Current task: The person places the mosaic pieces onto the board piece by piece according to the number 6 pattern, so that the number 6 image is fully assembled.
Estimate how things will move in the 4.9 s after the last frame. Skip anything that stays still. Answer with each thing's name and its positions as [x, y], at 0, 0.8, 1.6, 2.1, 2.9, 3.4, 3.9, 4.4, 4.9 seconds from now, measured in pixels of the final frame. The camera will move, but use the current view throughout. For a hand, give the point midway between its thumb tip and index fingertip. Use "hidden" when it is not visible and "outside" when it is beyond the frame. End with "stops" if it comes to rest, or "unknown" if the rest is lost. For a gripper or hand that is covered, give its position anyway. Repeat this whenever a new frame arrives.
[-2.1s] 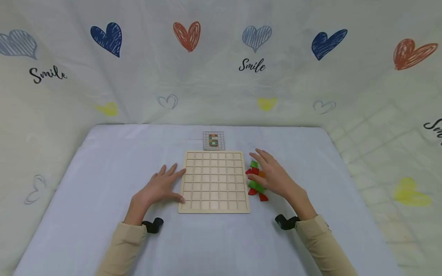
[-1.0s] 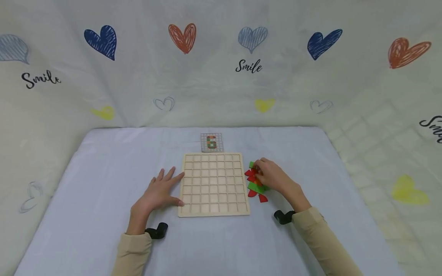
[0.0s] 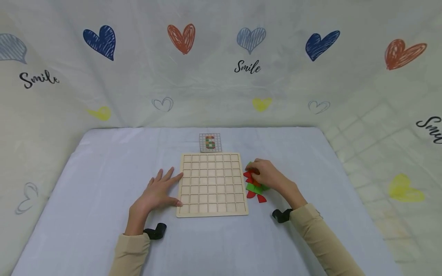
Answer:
red quarter-circle tile: [248, 171] [243, 167] [230, 164] [222, 165] stops
right hand: [254, 174] [246, 168] [233, 165] [226, 162] [222, 163] [223, 163] [231, 162] [248, 167] [260, 176]

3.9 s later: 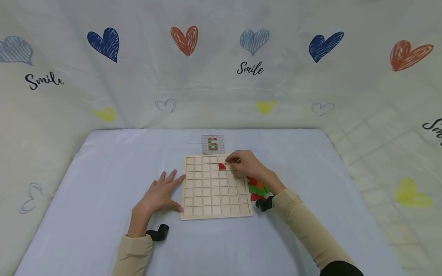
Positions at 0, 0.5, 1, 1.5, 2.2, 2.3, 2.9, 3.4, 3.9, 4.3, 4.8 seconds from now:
orange square tile: hidden hidden hidden [265, 179] [265, 179] [265, 179] [263, 175] [253, 169] [242, 167] [235, 166] [221, 165]
right hand: [234, 164] [250, 169] [263, 178] [268, 180] [269, 180] [269, 180] [268, 175] [258, 169] [248, 167] [240, 167] [227, 167]

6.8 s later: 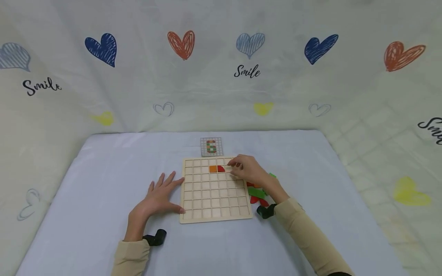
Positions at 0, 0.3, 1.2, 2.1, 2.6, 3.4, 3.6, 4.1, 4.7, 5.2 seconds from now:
red quarter-circle tile: [249, 177] [249, 177] [249, 177] [248, 173] [250, 169] [230, 167] [223, 168] [209, 168] [203, 170] [204, 170]
right hand: [235, 169] [243, 173] [255, 178] [252, 175] [253, 174] [235, 169] [229, 169] [214, 166] [208, 168] [208, 168]

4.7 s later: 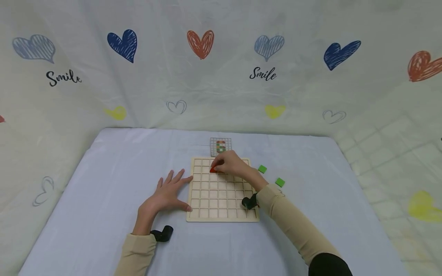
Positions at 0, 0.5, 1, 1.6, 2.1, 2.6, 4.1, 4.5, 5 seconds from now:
green square tile: [262, 169] [262, 169] [262, 169] hidden hidden [263, 168] [255, 166] [247, 168] [238, 170]
right hand: [218, 168] [218, 169] [227, 166] [243, 168] [255, 168] [266, 168] [259, 167] [251, 170] [241, 172]

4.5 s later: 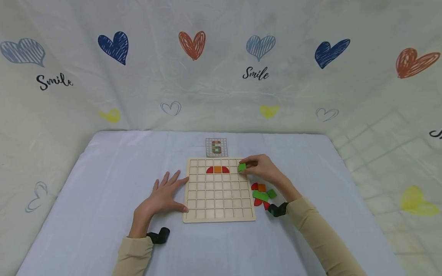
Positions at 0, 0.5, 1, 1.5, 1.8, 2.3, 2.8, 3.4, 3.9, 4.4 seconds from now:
green square tile: [242, 167] [233, 169] [224, 173] [215, 175] [211, 176] stops
right hand: [246, 169] [236, 172] [228, 175] [220, 178] [215, 179] [213, 179] [216, 179] [238, 177] [259, 181] [266, 186]

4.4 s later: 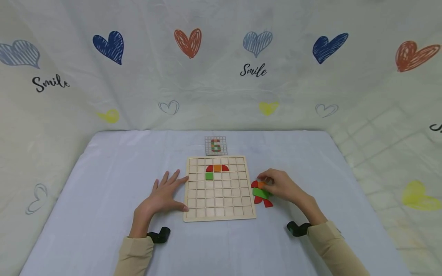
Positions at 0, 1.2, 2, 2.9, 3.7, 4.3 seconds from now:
orange square tile: [262, 184] [260, 180] [241, 179] [225, 181] [211, 183] [209, 184]
right hand: [266, 184] [263, 183] [246, 182] [230, 184] [216, 186] [215, 186]

